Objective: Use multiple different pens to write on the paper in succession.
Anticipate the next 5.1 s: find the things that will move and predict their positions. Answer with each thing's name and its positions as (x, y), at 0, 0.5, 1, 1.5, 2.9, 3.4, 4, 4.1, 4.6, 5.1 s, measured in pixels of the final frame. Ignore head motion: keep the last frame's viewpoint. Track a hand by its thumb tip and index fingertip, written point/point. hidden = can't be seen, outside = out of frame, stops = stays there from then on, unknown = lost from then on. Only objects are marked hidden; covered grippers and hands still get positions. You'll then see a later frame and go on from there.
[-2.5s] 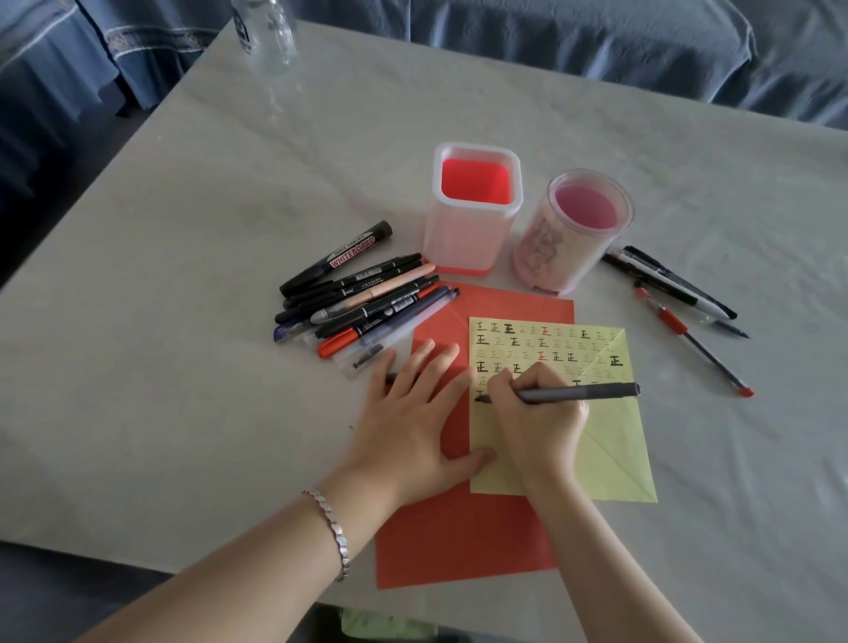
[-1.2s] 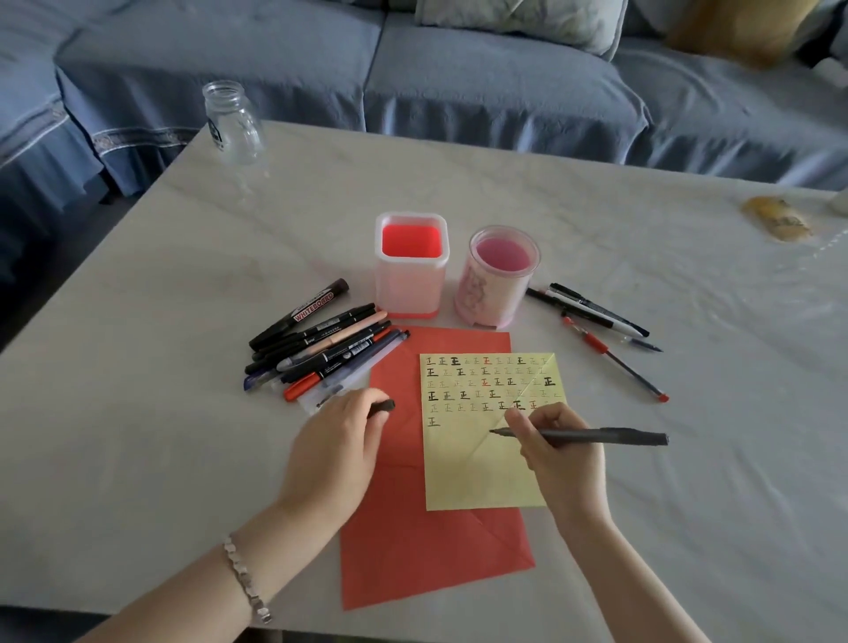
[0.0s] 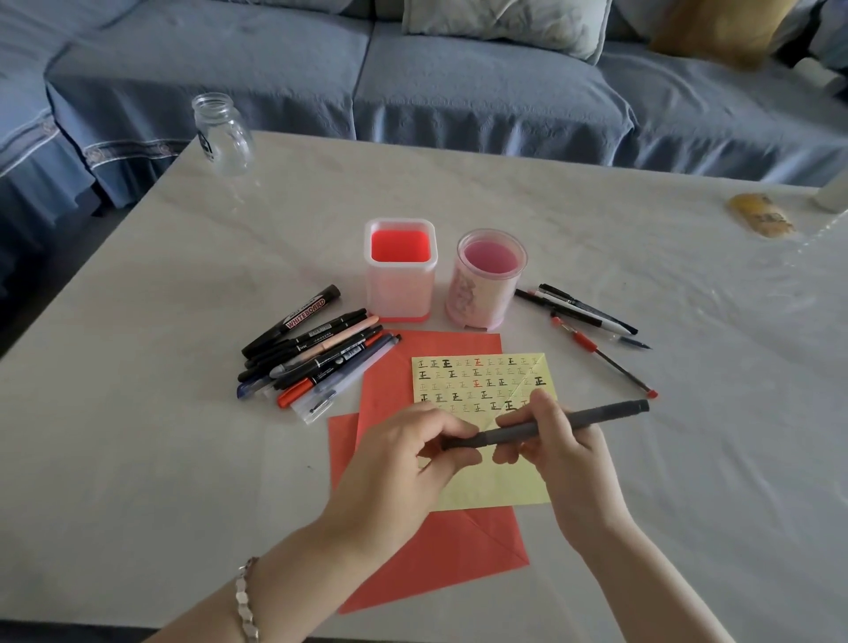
gray marker pen: (550, 424) (495, 407) (371, 352) (350, 367) stops
red gel pen: (604, 357) (604, 357) (576, 369) (504, 386) (555, 429) (530, 427) (511, 414) (510, 413) stops
red pen cap: (563, 326) (563, 326) (540, 346) (461, 359) hidden (322, 426) stops
left hand: (477, 453)/(484, 437) (470, 442)/(472, 459) (327, 388)/(329, 382) (325, 395)/(312, 366) (346, 433)/(373, 407) (440, 452)/(423, 398) stops
right hand: (530, 389)/(499, 429) (511, 416)/(515, 443) (584, 376)/(574, 363) (513, 398)/(495, 381) (505, 401)/(512, 419) (478, 396)/(470, 404) (466, 391)/(472, 424) stops

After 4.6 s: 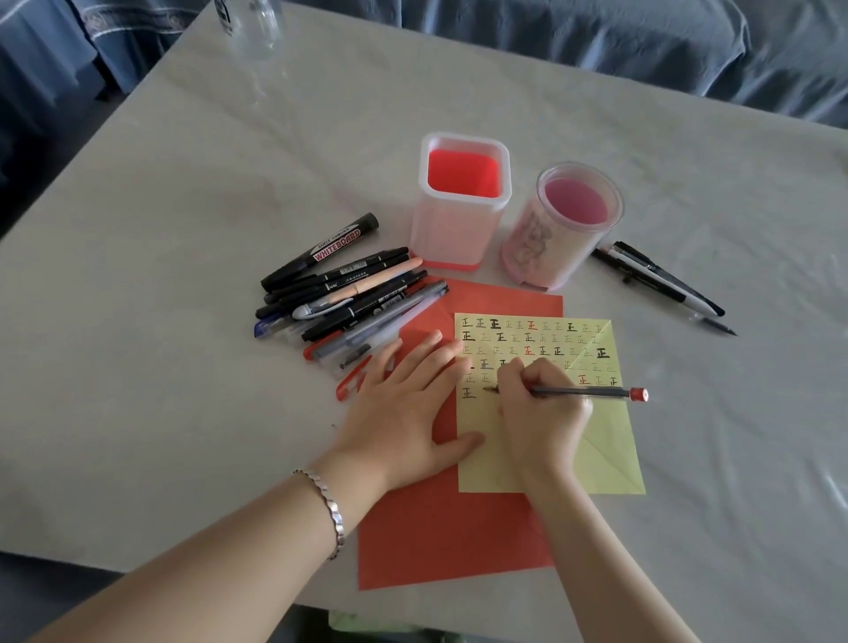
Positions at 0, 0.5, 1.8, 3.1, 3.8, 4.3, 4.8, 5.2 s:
red gel pen: (567, 391) (566, 390) (564, 387) (632, 436) (645, 441) (686, 453) (709, 446) (520, 362)
red pen cap: (350, 381) (350, 381) (350, 381) hidden (467, 387) (520, 412) (612, 461) (479, 380)
left hand: (486, 431)/(471, 358) (486, 430)/(469, 359) (485, 426)/(467, 359) (378, 386)/(387, 366) (472, 381)/(483, 366) (529, 413)/(540, 395) (583, 444)/(589, 483) (488, 368)/(489, 373)
right hand: (510, 358)/(516, 398) (514, 362)/(516, 398) (508, 368)/(519, 401) (567, 389)/(570, 426) (660, 376)/(565, 393) (674, 389)/(595, 425) (662, 400)/(658, 459) (595, 339)/(594, 360)

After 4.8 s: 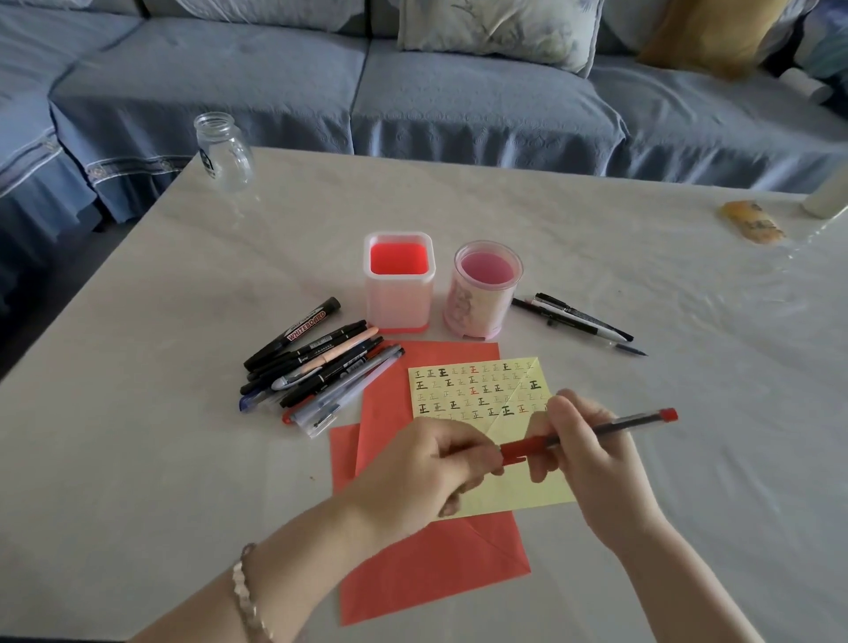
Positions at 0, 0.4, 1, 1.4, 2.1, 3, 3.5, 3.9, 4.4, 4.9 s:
red gel pen: (583, 434) (463, 400) (426, 392) (403, 387) (375, 390) stops
red pen cap: (510, 453) (425, 418) hidden hidden hidden (335, 434) stops
translucent pen with black tip: (598, 338) (598, 338) (578, 349) (550, 355) (526, 401) (515, 419) stops
left hand: (498, 449)/(502, 476) (433, 407)/(436, 413) (328, 426)/(329, 402) (422, 451)/(424, 421) (443, 460)/(424, 410) (446, 460)/(432, 409) stops
right hand: (545, 404)/(545, 448) (522, 374)/(524, 391) (586, 347)/(579, 344) (537, 363)/(541, 364) (484, 376)/(470, 387) (472, 399)/(478, 431) (474, 400)/(481, 431) (471, 411)/(483, 433) stops

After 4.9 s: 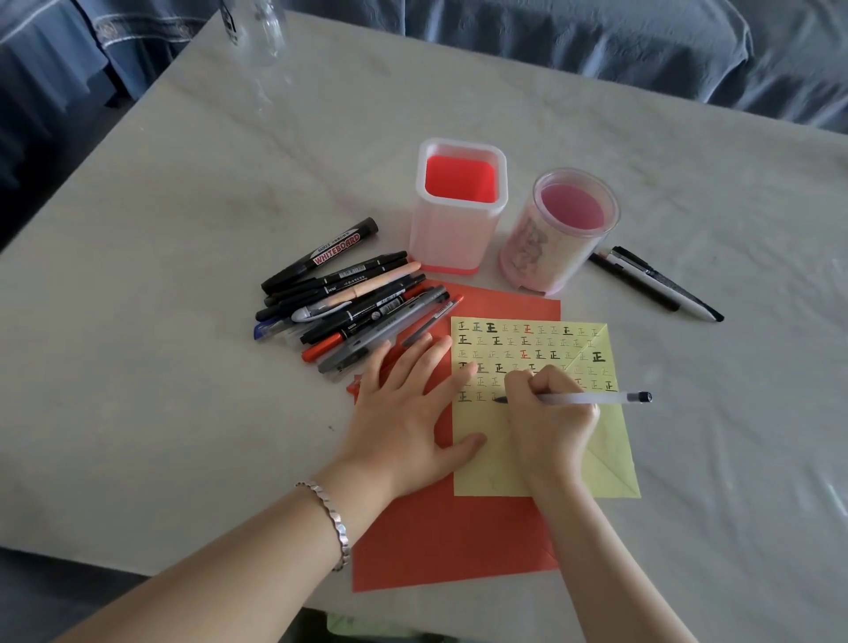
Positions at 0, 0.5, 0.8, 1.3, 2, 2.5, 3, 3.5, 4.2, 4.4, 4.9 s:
translucent pen with black tip: (574, 398) (601, 406) (597, 437) (547, 360) (428, 338) (356, 325) stops
black felt-tip pen: (635, 282) (635, 282) (635, 282) (635, 282) (619, 294) (579, 397) (610, 428) (646, 428) (637, 411) (624, 385) (587, 396)
black pen cap: hidden hidden hidden hidden hidden (516, 391) (542, 432) (459, 428) (370, 424) stops
left hand: (485, 430)/(473, 370) (486, 433)/(474, 369) (472, 414)/(461, 382) (511, 372)/(521, 357) (326, 347)/(331, 324) (507, 391)/(503, 328) (563, 448)/(560, 437) (486, 382)/(500, 360) (481, 446)/(505, 410) (482, 451)/(503, 419) (482, 451)/(500, 423)
right hand: (516, 377)/(535, 410) (546, 358)/(542, 396) (562, 397)/(565, 374) (593, 390)/(565, 351) (638, 304)/(638, 302) (608, 396)/(597, 395) (549, 378)/(573, 432) (602, 384)/(638, 432) (579, 360)/(571, 378) (568, 339)/(568, 383) (542, 357)/(547, 404)

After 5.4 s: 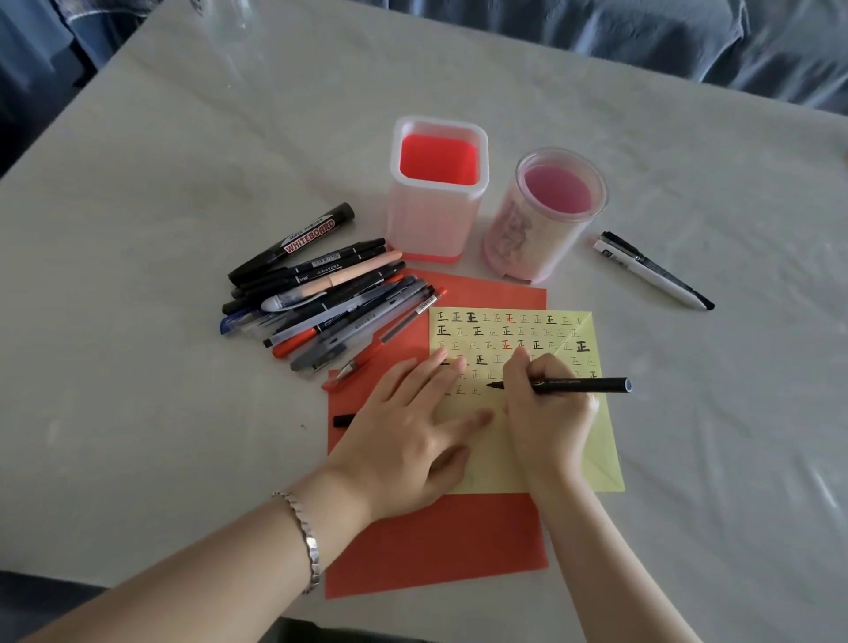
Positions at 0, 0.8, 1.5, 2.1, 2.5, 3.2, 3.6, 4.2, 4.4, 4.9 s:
black felt-tip pen: (560, 384) (563, 383) (563, 381) (560, 383) (576, 384) (599, 421) (606, 437) (647, 447) (650, 455) (625, 445)
black pen cap: (344, 420) (344, 420) (344, 420) (344, 420) (344, 420) (368, 405) (412, 401) (482, 418) (495, 430) (522, 449)
left hand: (461, 443)/(481, 416) (460, 441)/(481, 415) (460, 439)/(480, 413) (461, 439)/(481, 412) (460, 440)/(481, 414) (359, 432)/(354, 414) (430, 395)/(428, 395) (492, 419)/(507, 411) (507, 427)/(527, 424) (547, 445)/(571, 453)
right hand: (517, 351)/(524, 395) (519, 356)/(531, 398) (521, 354)/(532, 395) (515, 357)/(526, 398) (530, 354)/(544, 400) (550, 384)/(561, 435) (539, 398)/(543, 427) (643, 384)/(575, 427) (633, 391)/(571, 440) (606, 386)/(581, 437)

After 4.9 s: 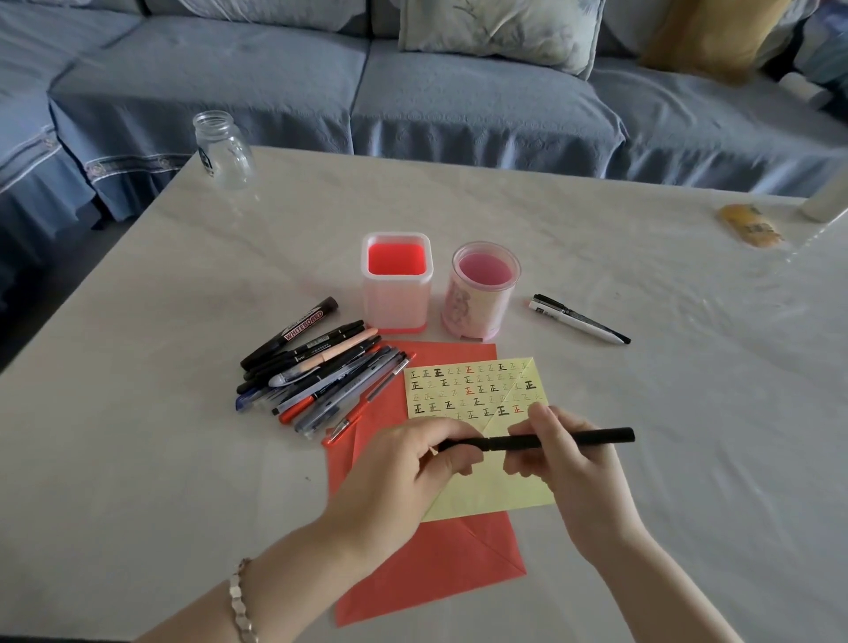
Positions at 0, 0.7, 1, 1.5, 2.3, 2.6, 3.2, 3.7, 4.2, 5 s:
black felt-tip pen: (541, 440) (419, 360) (353, 378) (359, 372) stops
white retractable pen: (578, 323) (578, 323) (568, 321) (570, 340) (560, 387) (548, 376) (536, 411) (529, 417) stops
left hand: (485, 447)/(498, 447) (392, 376)/(387, 379) (322, 398)/(316, 388) (383, 406)/(390, 379) (444, 469)/(423, 408) (443, 472)/(433, 414) (445, 471)/(438, 415) stops
right hand: (526, 403)/(512, 441) (566, 334)/(555, 316) (567, 329)/(567, 313) (567, 339)/(561, 323) (590, 299)/(577, 375) (563, 334)/(523, 376) (481, 384)/(470, 399) (479, 411)/(495, 434) stops

